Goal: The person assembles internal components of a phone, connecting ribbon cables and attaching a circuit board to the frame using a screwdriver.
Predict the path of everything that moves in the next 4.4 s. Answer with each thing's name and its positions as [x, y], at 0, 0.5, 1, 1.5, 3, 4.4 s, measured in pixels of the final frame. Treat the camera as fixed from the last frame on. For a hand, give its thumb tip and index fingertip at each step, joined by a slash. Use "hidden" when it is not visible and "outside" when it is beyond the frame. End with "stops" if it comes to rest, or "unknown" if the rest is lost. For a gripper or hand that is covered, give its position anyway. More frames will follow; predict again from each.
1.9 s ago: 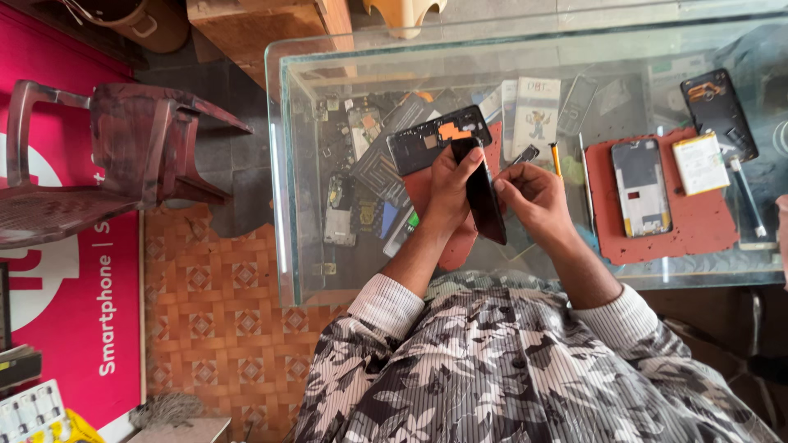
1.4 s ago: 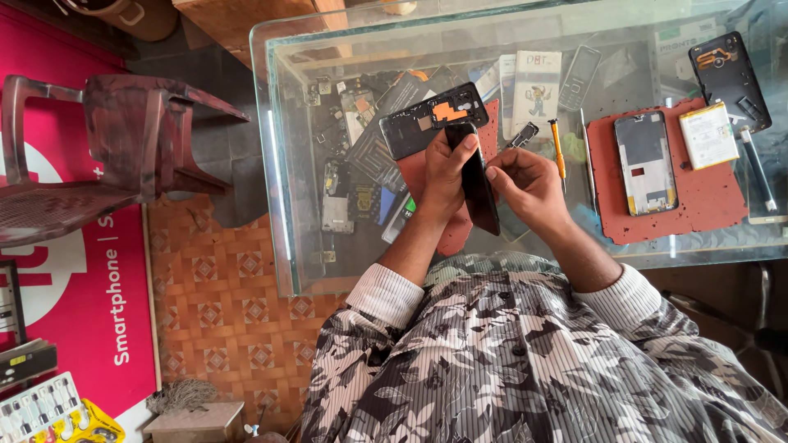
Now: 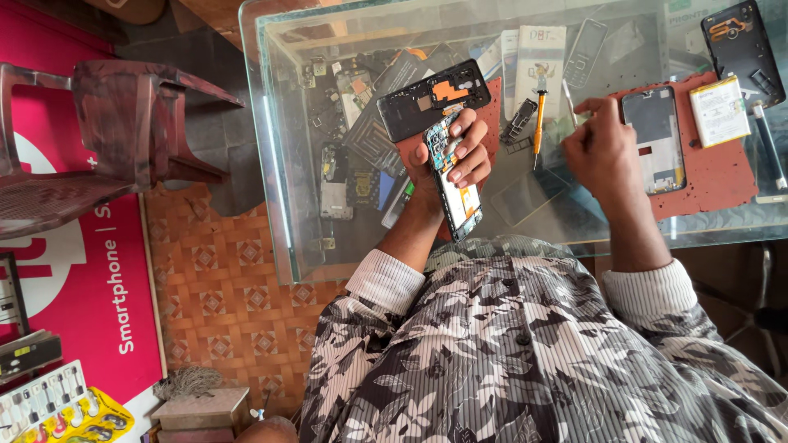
thin metal pry tool: [571, 108] [571, 179] [505, 206] [591, 128] [591, 138] [591, 138]
left hand: [415, 148]/[451, 136] [411, 138]/[457, 134] [417, 135]/[473, 133] [411, 125]/[489, 103] [419, 111]/[488, 93] [411, 117]/[475, 95]
right hand: [583, 127]/[588, 117] [559, 171]/[548, 170] [499, 206]/[476, 187] [585, 144]/[587, 127] outside outside

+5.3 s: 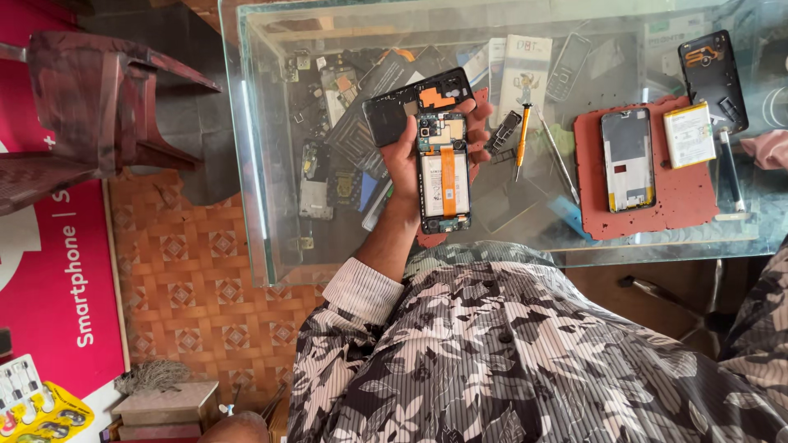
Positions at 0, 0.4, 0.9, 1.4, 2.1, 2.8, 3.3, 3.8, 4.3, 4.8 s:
opened Samsung smartphone: [443, 171] [452, 169] [446, 166] [470, 188] [477, 192] stops
metal tweezers: hidden hidden hidden [527, 201] [555, 184] [555, 192] [551, 190] [530, 204] stops
left hand: [405, 116]/[471, 102] [410, 118]/[460, 105] [404, 120]/[449, 102] [446, 132]/[489, 129] [466, 174]/[493, 131] [469, 181]/[494, 131] [488, 173]/[491, 135] [448, 137]/[500, 134] stops
right hand: [769, 147]/[761, 142] [706, 119]/[701, 118] [506, 175]/[509, 161] [497, 189]/[498, 179] [525, 175]/[531, 164] [525, 181]/[533, 170] [519, 182]/[526, 169] [499, 192]/[497, 183] stops

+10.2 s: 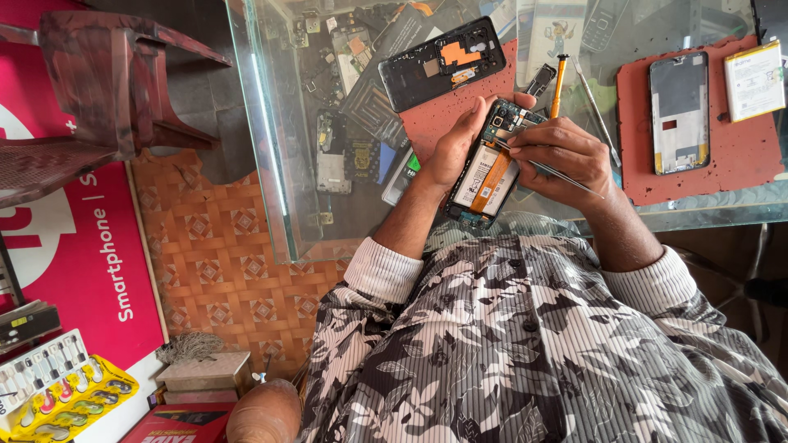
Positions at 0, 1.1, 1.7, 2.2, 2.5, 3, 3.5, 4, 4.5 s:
opened Samsung smartphone: [494, 164] [493, 164] [493, 164] [492, 164] [492, 164] [490, 164] [492, 165] [493, 162] [492, 140]
metal tweezers: [547, 169] [553, 167] [553, 167] [552, 168] [552, 168] [552, 169] [551, 170] [564, 160] [567, 174]
left hand: [474, 96]/[528, 100] [477, 99]/[528, 103] [477, 99]/[527, 103] [476, 99]/[524, 103] [477, 101]/[524, 104] [478, 102]/[523, 105] [480, 103]/[524, 106] [476, 94]/[528, 100] [461, 88]/[498, 73]
right hand: [518, 158]/[515, 151] [518, 158]/[514, 148] [518, 159]/[515, 147] [517, 166]/[511, 149] [517, 167]/[511, 148] [518, 167]/[511, 150] [519, 167]/[512, 151] [534, 154]/[531, 145] [529, 160]/[526, 144]

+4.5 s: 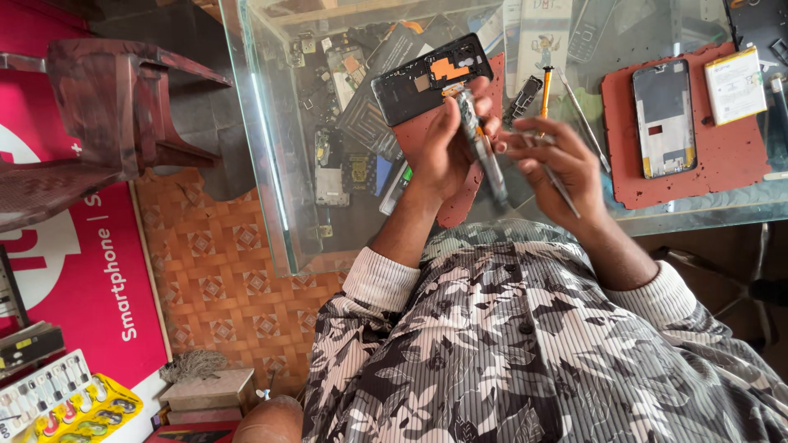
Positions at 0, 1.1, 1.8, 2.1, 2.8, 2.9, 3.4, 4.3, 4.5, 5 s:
opened Samsung smartphone: [481, 148] [477, 122] [478, 112] [473, 116] [474, 120] [474, 120] [474, 121] [467, 122] [467, 116] [470, 113]
metal tweezers: [554, 178] [575, 151] [532, 173] hidden hidden hidden hidden hidden hidden hidden
left hand: [450, 100]/[485, 84] [459, 106]/[457, 81] [426, 94]/[487, 73] [428, 93]/[494, 81] [429, 96]/[497, 85] [430, 96]/[498, 90] [430, 98]/[497, 86] [423, 100]/[489, 83] [423, 95]/[490, 81] [422, 93]/[489, 73]
right hand: [517, 166]/[514, 151] [558, 122]/[553, 116] [519, 173]/[515, 128] [497, 188]/[511, 130] [514, 161]/[510, 130] [514, 160]/[511, 130] [514, 157]/[512, 132] [517, 144]/[514, 134] [520, 143]/[515, 131] [523, 141]/[516, 131]

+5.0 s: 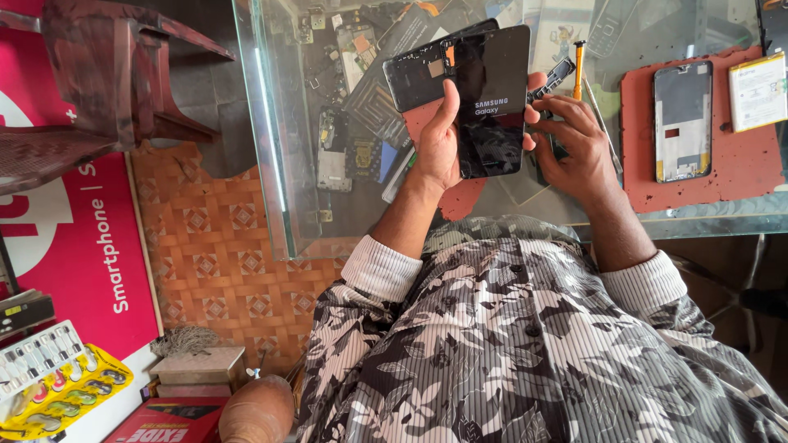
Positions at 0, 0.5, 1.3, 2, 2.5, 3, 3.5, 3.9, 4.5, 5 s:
metal tweezers: hidden hidden hidden hidden hidden hidden hidden [602, 163] [548, 177] [550, 176]
left hand: [444, 79]/[515, 63] [440, 76]/[511, 65] [431, 74]/[505, 50] [432, 75]/[504, 52] [436, 74]/[507, 56] [440, 74]/[505, 57] [437, 78]/[501, 63] [439, 78]/[502, 63] [444, 81]/[510, 67] [444, 81]/[512, 66]
right hand: [541, 136]/[535, 125] [538, 135]/[534, 125] [536, 136]/[530, 123] [538, 137]/[532, 124] [540, 137]/[532, 125] [542, 134]/[538, 125] [551, 135]/[563, 134] [609, 134]/[608, 116] [528, 158]/[533, 153] [530, 159]/[533, 152]

